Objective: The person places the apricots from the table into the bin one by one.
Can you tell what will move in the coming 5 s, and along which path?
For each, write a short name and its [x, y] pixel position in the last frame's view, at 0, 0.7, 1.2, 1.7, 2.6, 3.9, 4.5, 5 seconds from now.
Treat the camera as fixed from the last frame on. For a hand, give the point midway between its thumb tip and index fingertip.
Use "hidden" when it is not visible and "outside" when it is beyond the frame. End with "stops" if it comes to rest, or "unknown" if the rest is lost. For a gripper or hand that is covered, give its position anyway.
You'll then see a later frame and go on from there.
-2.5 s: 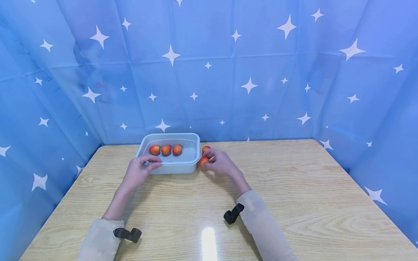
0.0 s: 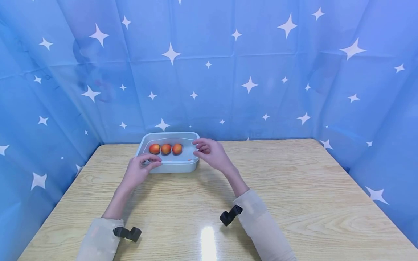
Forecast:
orange-red apricot: [206, 150] [206, 150] [206, 150] [206, 150] [206, 150] [209, 149] [208, 144] [204, 142]
right hand: [198, 149] [204, 143] [210, 142] [211, 142] [208, 149] [213, 149] [212, 145] [207, 142]

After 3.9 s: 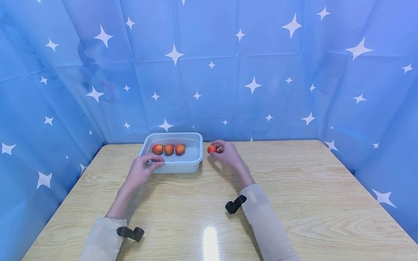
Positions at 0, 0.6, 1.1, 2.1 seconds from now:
orange-red apricot: [212, 149] [211, 145] [207, 143] [192, 150]
right hand: [216, 150] [215, 145] [210, 143] [196, 150]

